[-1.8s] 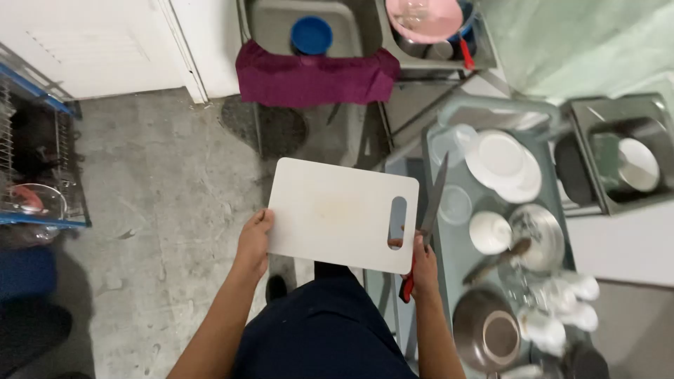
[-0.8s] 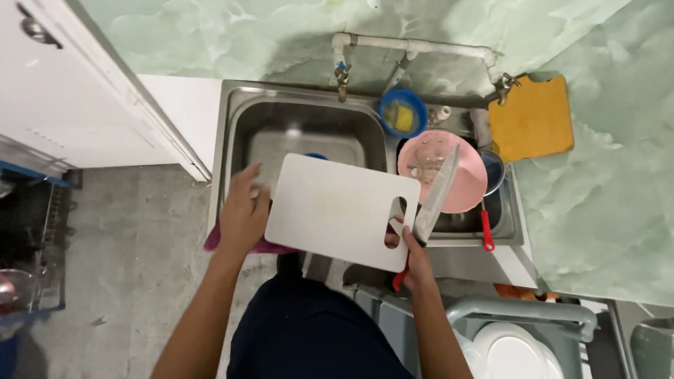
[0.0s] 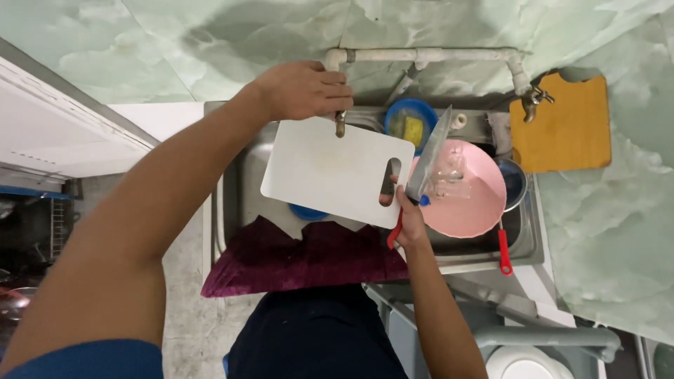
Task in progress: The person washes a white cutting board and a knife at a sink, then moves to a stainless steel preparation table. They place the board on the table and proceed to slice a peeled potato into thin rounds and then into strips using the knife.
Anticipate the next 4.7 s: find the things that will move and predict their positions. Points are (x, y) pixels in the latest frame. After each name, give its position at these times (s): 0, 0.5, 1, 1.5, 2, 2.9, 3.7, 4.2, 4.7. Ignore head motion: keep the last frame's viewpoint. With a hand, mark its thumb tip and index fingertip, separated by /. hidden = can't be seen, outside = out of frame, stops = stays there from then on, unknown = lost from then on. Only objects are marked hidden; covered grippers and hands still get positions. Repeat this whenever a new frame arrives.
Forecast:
white cutting board: (337, 172) (333, 172) (337, 144) (349, 128) (336, 120) (273, 136) (312, 121) (334, 128) (317, 135)
knife with red and black handle: (420, 181) (416, 171) (408, 131) (409, 112) (400, 108) (315, 114) (332, 125) (374, 137) (391, 133)
metal tap handle: (341, 97) (343, 97) (332, 57) stops
left hand: (334, 114)/(347, 99) (346, 101)/(336, 85) (343, 103)/(320, 91) (346, 101)/(326, 92) (342, 98)/(319, 81) (241, 144)/(248, 130) (328, 113)/(324, 131) (329, 112)/(329, 123) (304, 122)/(308, 140)
right hand: (402, 188)/(391, 177) (398, 180)/(388, 172) (390, 147)/(380, 141) (391, 132)/(380, 127) (385, 125)/(375, 119) (322, 124)/(328, 114) (336, 120)/(337, 127) (373, 132)/(375, 139) (396, 131)/(397, 137)

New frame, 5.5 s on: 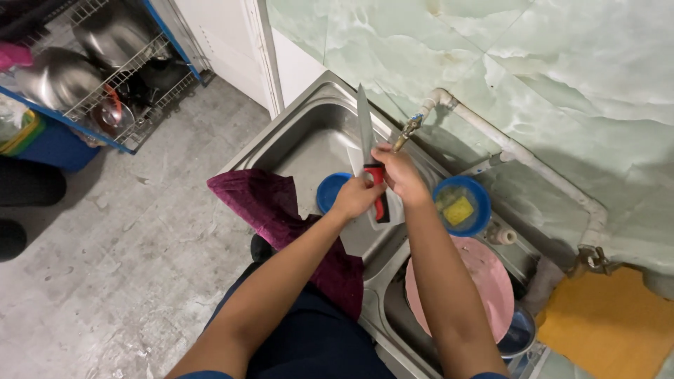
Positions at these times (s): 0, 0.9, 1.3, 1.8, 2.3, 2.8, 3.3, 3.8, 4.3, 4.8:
white cutting board: (369, 189) (368, 214) (352, 204) (332, 189) (328, 187) (321, 183) (249, 171) (105, 225) (103, 152) (168, 197)
knife with red and black handle: (371, 156) (376, 182) (354, 175) (321, 164) (312, 162) (305, 158) (214, 159) (63, 235) outside outside
metal tap handle: (416, 121) (416, 121) (418, 129) (419, 124) (424, 123) (428, 117) (424, 90) (424, 90) hidden hidden
left hand: (383, 186)/(373, 198) (370, 203)/(362, 214) (353, 195)/(347, 209) (320, 183)/(323, 197) (311, 177)/(316, 190) (306, 175)/(312, 190) (219, 180)/(237, 192) (92, 251)/(115, 253) outside outside
right hand: (374, 150)/(373, 147) (422, 137)/(430, 108) (415, 123)/(415, 116) (407, 138)/(430, 133) (430, 136)/(423, 115) (420, 119)/(438, 113) (404, 144)/(391, 139) (208, 212)/(207, 219) (147, 182)/(173, 175) (161, 196)/(175, 185)

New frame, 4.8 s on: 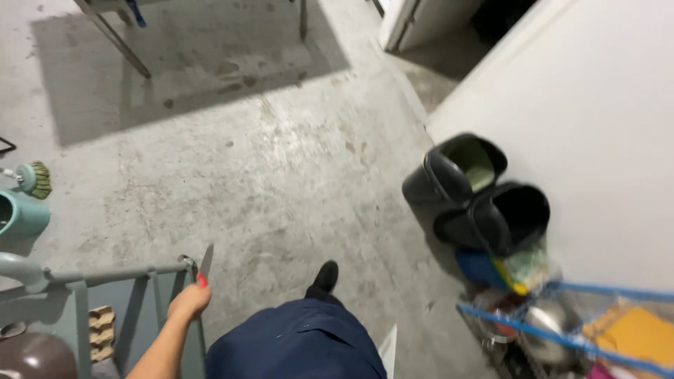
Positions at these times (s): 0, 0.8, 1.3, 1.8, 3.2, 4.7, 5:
white cutting board: (388, 356) hidden hidden (408, 85) outside outside outside
knife with red and black handle: (203, 272) (223, 242) (245, 105) (233, 211) (220, 183) outside outside
left hand: (205, 286)/(203, 296) (234, 247)/(239, 255) (245, 123)/(244, 128) (245, 215)/(249, 223) (224, 189)/(233, 196) outside outside

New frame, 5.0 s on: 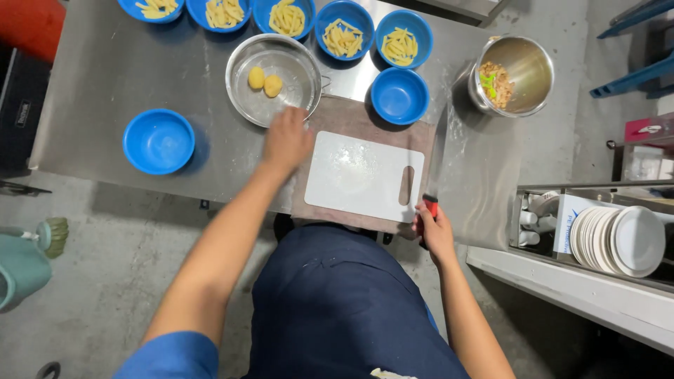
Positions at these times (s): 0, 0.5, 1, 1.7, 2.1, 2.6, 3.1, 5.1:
knife with red and black handle: (434, 179) (427, 203) (428, 207) (405, 189) (368, 188) (358, 188) (367, 190) hidden
peeled potato: (256, 78) (260, 78) (244, 90) (329, 188) (334, 192) (327, 178) (348, 185) (363, 135)
left hand: (310, 132)/(305, 115) (275, 101)/(277, 64) (260, 104)/(266, 83) (346, 194)/(341, 171) (350, 204)/(348, 187) (343, 193)/(342, 178) (356, 199)/(351, 186) (371, 142)/(365, 127)
right hand: (423, 207)/(417, 208) (424, 223)/(417, 225) (423, 227)/(417, 228) (406, 217)/(401, 220) (391, 218)/(391, 205) (378, 219)/(377, 204) (384, 217)/(389, 210) unknown

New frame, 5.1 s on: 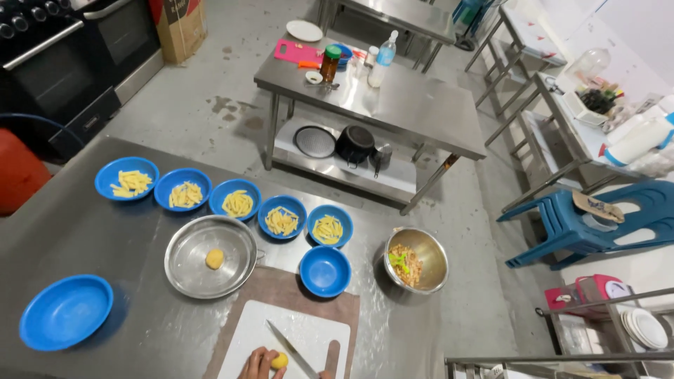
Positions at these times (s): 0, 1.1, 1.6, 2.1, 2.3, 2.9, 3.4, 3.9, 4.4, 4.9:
knife with red and black handle: hidden hidden (277, 333) (271, 334) (280, 335) (263, 362) (261, 361) (258, 372) stops
peeled potato: (278, 360) (271, 337) (256, 333) (253, 330) (252, 337) (246, 352) (245, 355) (243, 356) (246, 353) (248, 353)
left hand: (280, 364)/(274, 348) (275, 340)/(269, 324) (260, 342)/(256, 322) (258, 341)/(252, 322) (254, 345)/(251, 328) (246, 366)/(245, 350) (248, 368)/(246, 351) (246, 370)/(244, 354) (249, 365)/(247, 350) (250, 365)/(249, 347)

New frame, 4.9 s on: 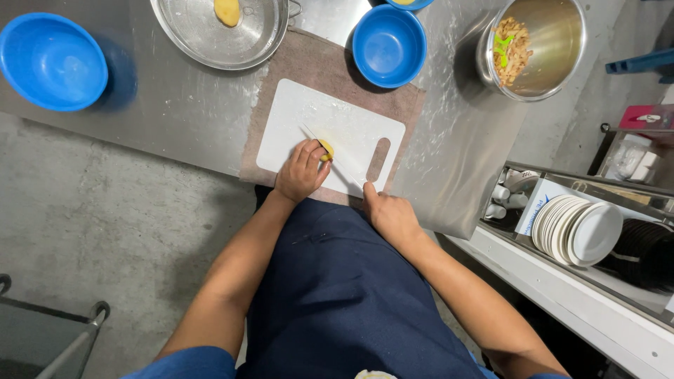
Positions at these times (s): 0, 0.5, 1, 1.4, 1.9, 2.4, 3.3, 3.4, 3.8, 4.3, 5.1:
knife with red and black handle: (340, 172) (339, 169) (330, 154) (315, 142) (317, 139) (323, 145) (327, 135) (326, 134) (326, 135) (326, 137) (331, 141)
right hand: (367, 202)/(371, 194) (366, 202)/(372, 196) (354, 187)/(359, 182) (342, 173)/(345, 166) (337, 171)/(339, 149) (341, 182)/(330, 147) (346, 172)/(337, 136) (347, 171)/(337, 135) (350, 169)/(342, 139) (349, 167)/(343, 142) (354, 173)/(347, 147)

